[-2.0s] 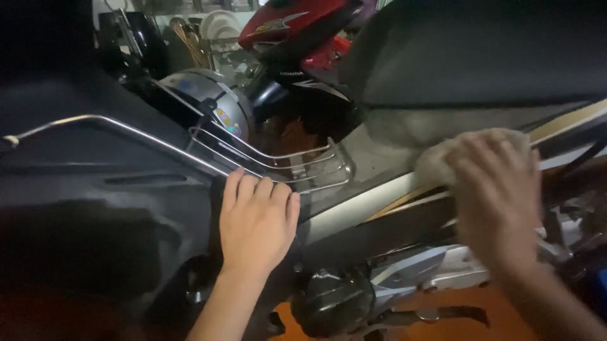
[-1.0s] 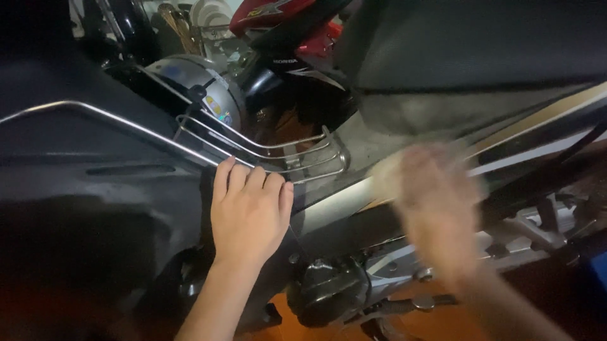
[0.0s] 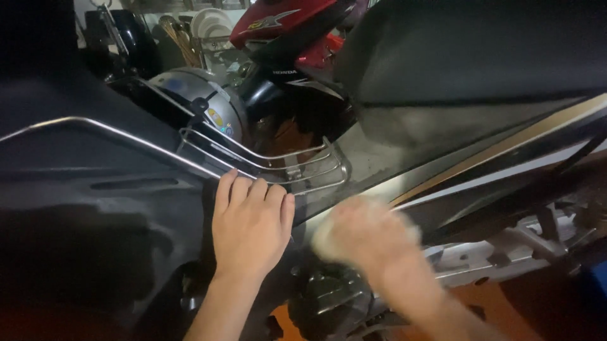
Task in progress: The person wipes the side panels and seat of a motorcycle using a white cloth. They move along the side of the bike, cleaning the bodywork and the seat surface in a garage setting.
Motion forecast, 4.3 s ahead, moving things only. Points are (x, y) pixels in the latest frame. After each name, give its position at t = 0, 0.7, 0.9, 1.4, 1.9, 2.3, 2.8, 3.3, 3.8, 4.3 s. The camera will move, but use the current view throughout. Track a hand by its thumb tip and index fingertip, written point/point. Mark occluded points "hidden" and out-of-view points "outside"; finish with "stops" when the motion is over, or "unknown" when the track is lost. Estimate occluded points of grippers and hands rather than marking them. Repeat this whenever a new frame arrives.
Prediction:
off-white cleaning cloth: (363, 232) (475, 166) (387, 228) (387, 236) (444, 178) (448, 171) (435, 173) (422, 174) (400, 188) (389, 196)
right hand: (357, 228)/(357, 210) (474, 170)/(455, 154) (383, 229)/(379, 204) (390, 256)/(378, 214) (430, 190)/(416, 169) (423, 201)/(410, 163) (424, 196)/(403, 167) (413, 198)/(389, 168) (384, 203)/(382, 166) (371, 190)/(367, 180)

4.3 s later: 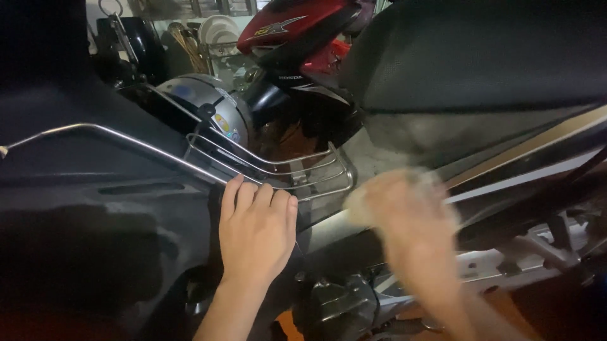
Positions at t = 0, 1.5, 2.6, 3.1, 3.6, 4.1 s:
off-white cleaning cloth: (400, 202) (372, 226) (369, 226) (398, 211) (354, 224) (302, 245)
left hand: (294, 197)/(288, 199) (296, 196)/(288, 199) (294, 195)/(285, 204) (293, 197)/(285, 209) (306, 202)/(301, 183) (311, 269)/(323, 224)
right hand: (382, 195)/(378, 184) (363, 244)/(337, 229) (357, 245)/(341, 221) (378, 233)/(385, 237) (352, 269)/(339, 207) (399, 236)/(393, 200)

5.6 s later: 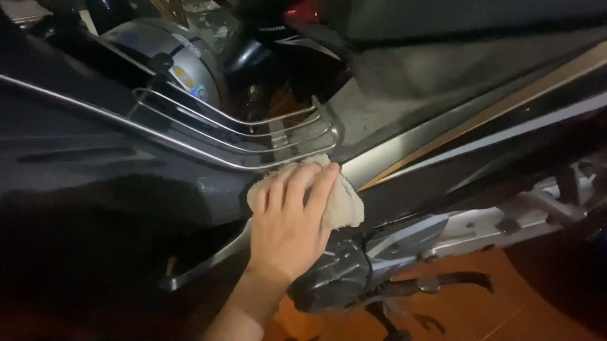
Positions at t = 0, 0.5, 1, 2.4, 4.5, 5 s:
off-white cleaning cloth: (308, 194) (335, 185) (349, 173) (294, 203) (457, 113) (540, 165)
left hand: (325, 209)/(339, 164) (348, 199)/(354, 154) (360, 187)/(366, 147) (304, 215)/(314, 178) (470, 143)/(468, 75) (559, 188)/(553, 120)

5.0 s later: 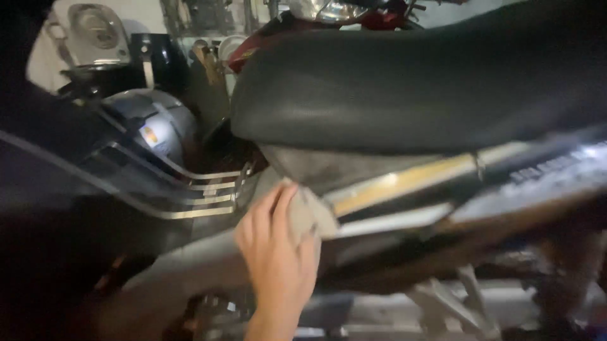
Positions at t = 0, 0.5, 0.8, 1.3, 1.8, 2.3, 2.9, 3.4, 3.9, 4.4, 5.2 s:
off-white cleaning cloth: (292, 214) (305, 196) (281, 201) (253, 217) (243, 224) (246, 219) (349, 188) (316, 182) (314, 178) (289, 186) (320, 199)
left hand: (314, 234)/(298, 186) (311, 216)/(315, 178) (300, 207)/(289, 176) (271, 227)/(264, 195) (265, 231)/(256, 199) (261, 207)/(264, 208) (348, 213)/(346, 163) (321, 182)/(317, 160) (334, 191)/(307, 145) (295, 199)/(281, 161) (331, 205)/(337, 186)

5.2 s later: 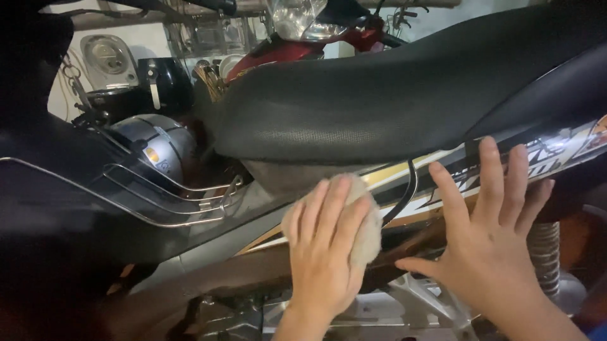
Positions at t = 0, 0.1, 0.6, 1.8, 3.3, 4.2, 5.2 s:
off-white cleaning cloth: (337, 222) (324, 234) (308, 248) (285, 246) (287, 237) (363, 205) (344, 219)
left hand: (348, 227)/(354, 208) (328, 244)/(344, 221) (320, 266)/(334, 237) (295, 254)/(291, 220) (300, 241)/(307, 213) (367, 223)/(398, 182) (348, 225)/(358, 194)

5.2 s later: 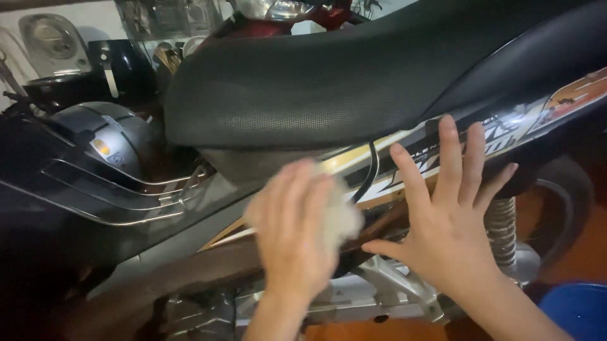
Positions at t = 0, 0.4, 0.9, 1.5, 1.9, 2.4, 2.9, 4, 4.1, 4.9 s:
off-white cleaning cloth: (308, 207) (272, 220) (288, 222) (295, 227) (273, 222) (268, 229) (290, 235) (264, 261) (260, 265) (269, 231)
left hand: (312, 212)/(322, 180) (280, 210)/(286, 193) (294, 227)/(292, 192) (297, 230)/(300, 200) (266, 222)/(261, 201) (258, 244)/(255, 216) (283, 255)/(277, 212) (279, 264)/(292, 241) (274, 273)/(283, 241) (280, 237)/(280, 204)
right hand: (368, 254)/(393, 148) (364, 255)/(389, 149) (370, 257)/(395, 151) (376, 259)/(398, 154) (374, 260)/(398, 154) (380, 259)/(405, 153) (381, 255)/(403, 154) (369, 259)/(397, 153) stops

